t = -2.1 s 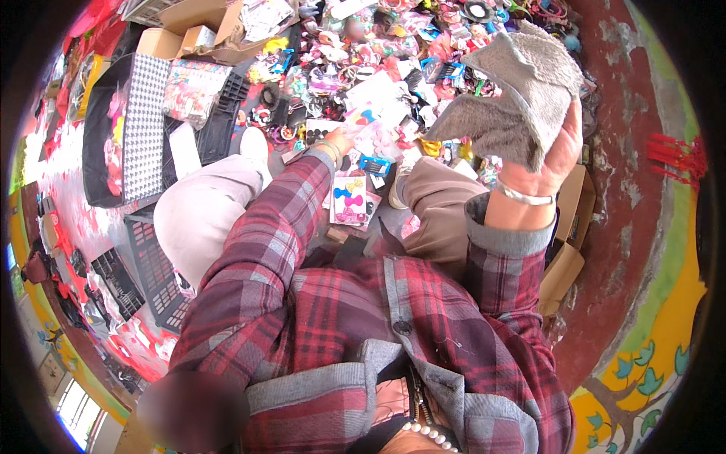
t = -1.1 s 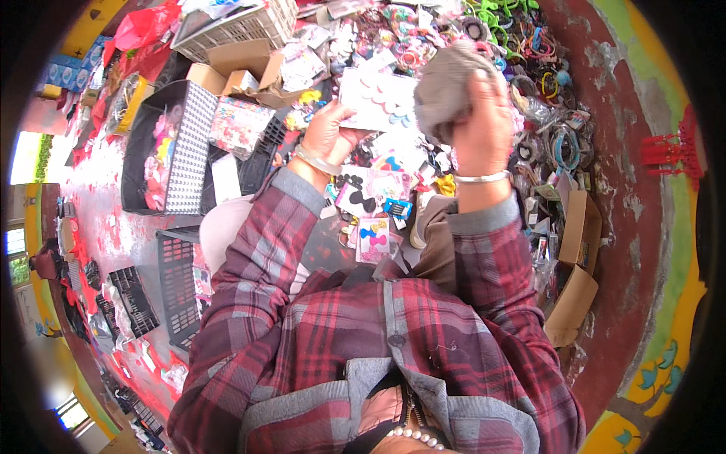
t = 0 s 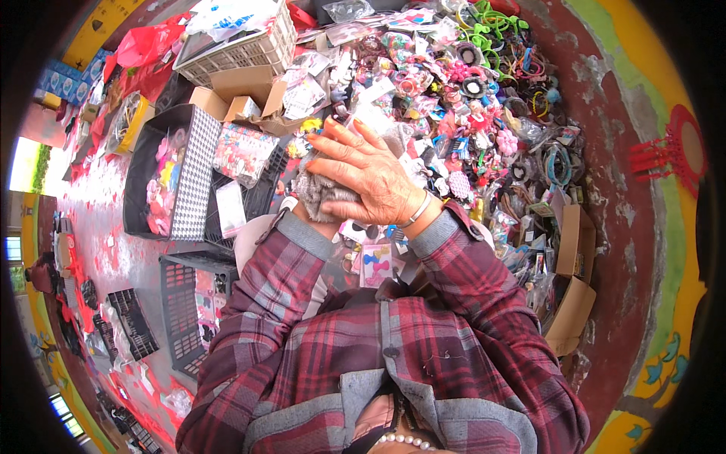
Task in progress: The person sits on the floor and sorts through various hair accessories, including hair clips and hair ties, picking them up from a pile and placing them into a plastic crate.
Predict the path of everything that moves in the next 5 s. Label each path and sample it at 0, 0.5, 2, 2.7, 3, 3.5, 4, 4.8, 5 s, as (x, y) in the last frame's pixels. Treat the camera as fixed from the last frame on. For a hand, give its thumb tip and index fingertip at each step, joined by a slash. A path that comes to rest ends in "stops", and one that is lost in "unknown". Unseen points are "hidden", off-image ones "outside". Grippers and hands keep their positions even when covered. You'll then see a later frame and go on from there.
grey cleaning cloth: (321, 191) (331, 165) (352, 156) (419, 154) (402, 178) (408, 167) (410, 174) (433, 194) (428, 181)
packet of pink and teal flower hair clips: (372, 142) (374, 134) (380, 135) (342, 133) (347, 138) (374, 109) (373, 129) (366, 158) (382, 109)
left hand: (316, 152)/(349, 150) (331, 133)/(364, 123) (343, 133)/(365, 124) (322, 138)/(328, 100) (321, 139)/(325, 100) (323, 140)/(334, 128) (307, 140)/(317, 124) (311, 140)/(322, 120) (284, 120)/(288, 108)
right hand: (327, 204)/(315, 164) (346, 154)/(337, 128) (345, 165)/(345, 130) (420, 117)/(413, 111) (380, 134)/(375, 138) (402, 125)/(397, 126) (393, 151)/(385, 147) (409, 158)/(399, 159) (414, 134)/(413, 130)

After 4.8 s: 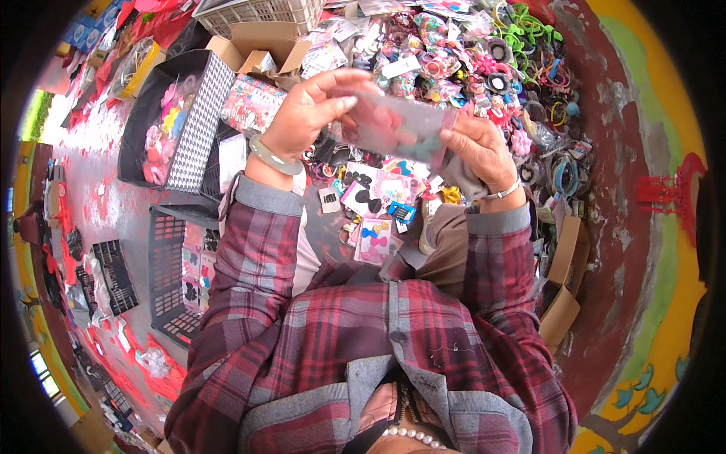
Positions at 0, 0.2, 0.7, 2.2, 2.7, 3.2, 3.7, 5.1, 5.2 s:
grey cleaning cloth: (463, 176) (457, 163) (441, 154) (468, 156) (446, 166) (449, 172) (449, 169) (440, 167) (443, 167)
packet of pink and teal flower hair clips: (397, 127) (418, 82) (412, 89) (378, 114) (394, 154) (392, 163) (394, 153) (399, 144) (396, 145)
left hand: (347, 97)/(362, 80) (317, 73)/(322, 62) (358, 91)/(362, 90) (367, 109)/(376, 108) (397, 157)/(401, 138) (394, 159)/(399, 153) (394, 153)/(398, 144) (396, 146)/(388, 123) (394, 145)/(389, 123)
right hand: (446, 135)/(434, 135) (452, 114)/(451, 109) (448, 108)/(449, 120) (451, 117)/(446, 107) (420, 128)/(421, 132) (422, 137)/(420, 137) (426, 135)/(425, 132) (419, 123)/(426, 131) (421, 123)/(425, 129)

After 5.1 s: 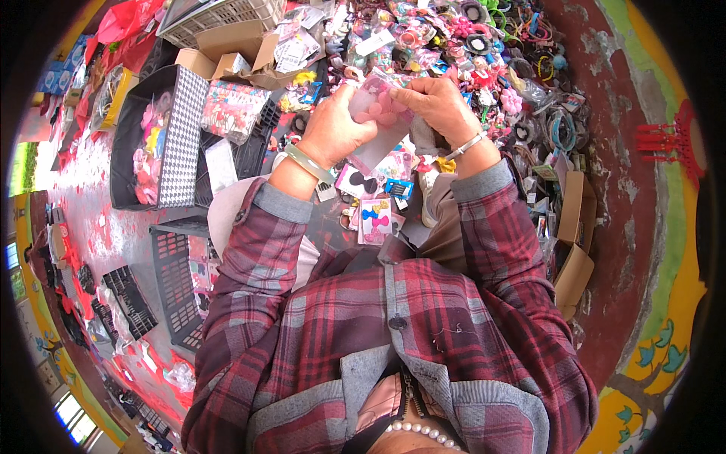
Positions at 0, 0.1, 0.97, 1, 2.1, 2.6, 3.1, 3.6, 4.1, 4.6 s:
packet of pink and teal flower hair clips: (378, 119) (375, 121) (373, 109) (374, 109) (368, 101) (373, 108) stops
left hand: (374, 123)/(362, 100) (371, 121)/(363, 100) (360, 105)/(365, 96) (361, 106)/(366, 98) (364, 97)/(369, 88) (360, 94)/(370, 92) (353, 89)/(368, 88) (354, 89)/(368, 95) (356, 91)/(372, 86) (351, 89)/(367, 85)
right hand: (394, 94)/(404, 101) (396, 94)/(403, 100) (396, 84)/(395, 86) (397, 84)/(396, 86) (387, 89)/(383, 85) stops

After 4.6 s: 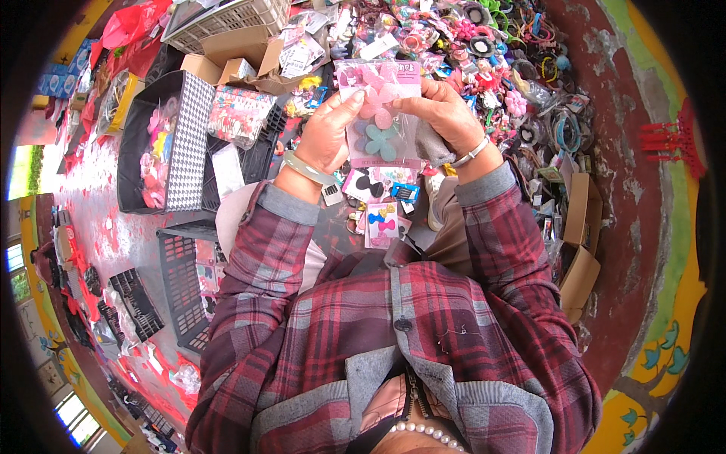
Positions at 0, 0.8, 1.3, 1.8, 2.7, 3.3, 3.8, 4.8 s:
grey cleaning cloth: (432, 143) (431, 147) (429, 145) (417, 140) (441, 143) (441, 147) (434, 146) (418, 145)
packet of pink and teal flower hair clips: (380, 113) (383, 115) (383, 113) (385, 112) (390, 135) (390, 141) (380, 136) (376, 112)
left hand: (355, 95)/(372, 91) (358, 96)/(376, 93) (362, 97)/(379, 97) (382, 108)/(381, 98) (385, 131)/(393, 126) (377, 116)/(378, 116) (384, 124)/(385, 119) (363, 99)/(367, 95)
right hand: (400, 102)/(388, 94) (399, 103)/(386, 100) (399, 99)/(388, 95) (395, 98)/(387, 96) (402, 103)/(406, 106) (403, 113)/(407, 117) (397, 105)/(402, 113) (387, 106)/(383, 95)

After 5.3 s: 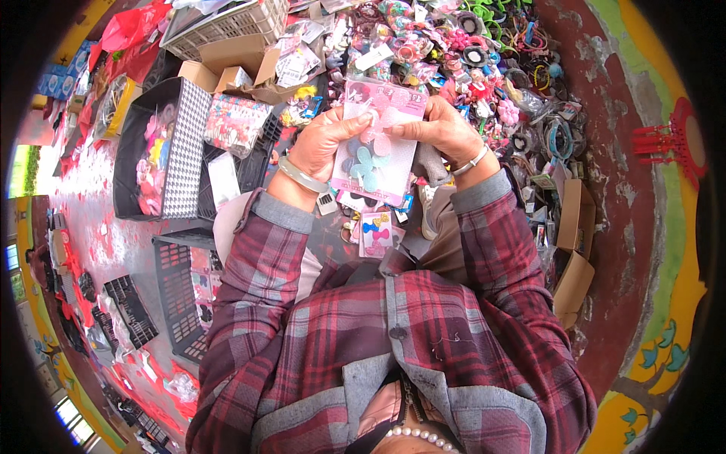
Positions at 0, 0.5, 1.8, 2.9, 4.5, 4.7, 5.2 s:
packet of pink and teal flower hair clips: (378, 141) (379, 127) (381, 131) (360, 99) (357, 92) stops
left hand: (365, 115)/(377, 114) (363, 109)/(375, 109) (379, 129)/(387, 122) (342, 120)/(367, 93) (320, 87)/(325, 68) (317, 88)/(316, 70) (314, 87)/(317, 69)
right hand: (395, 129)/(381, 116) (399, 116)/(385, 114) (391, 119)/(385, 113) (410, 109)/(401, 113) (419, 102)/(411, 97) (412, 108)/(405, 104) (407, 111)/(403, 105)

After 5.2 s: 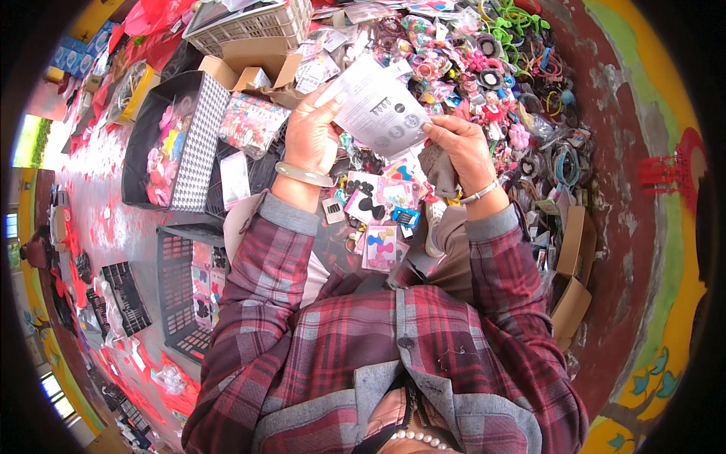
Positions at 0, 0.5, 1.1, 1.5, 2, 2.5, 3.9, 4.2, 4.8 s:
grey cleaning cloth: (439, 170) (488, 158) (458, 159) (451, 124) (461, 171) (469, 178) (444, 177) (446, 170) (441, 177)
packet of pink and teal flower hair clips: (375, 108) (550, 99) (417, 99) (353, 102) (388, 122) (417, 120) (395, 128) (400, 138) (400, 146)
left hand: (339, 97)/(342, 79) (317, 94)/(330, 88) (329, 98)/(343, 96) (375, 118)/(384, 103) (387, 152)/(398, 131) (376, 139)/(380, 126) (367, 109)/(366, 112) (378, 121)/(375, 125) (375, 128)/(373, 134)
right hand: (425, 129)/(422, 123) (494, 114)/(490, 109) (453, 113)/(456, 114) (406, 147)/(398, 133) (441, 130)/(437, 125) (442, 141)/(445, 148) (423, 142)/(420, 142) (423, 128)/(419, 121) (418, 125)/(411, 124)

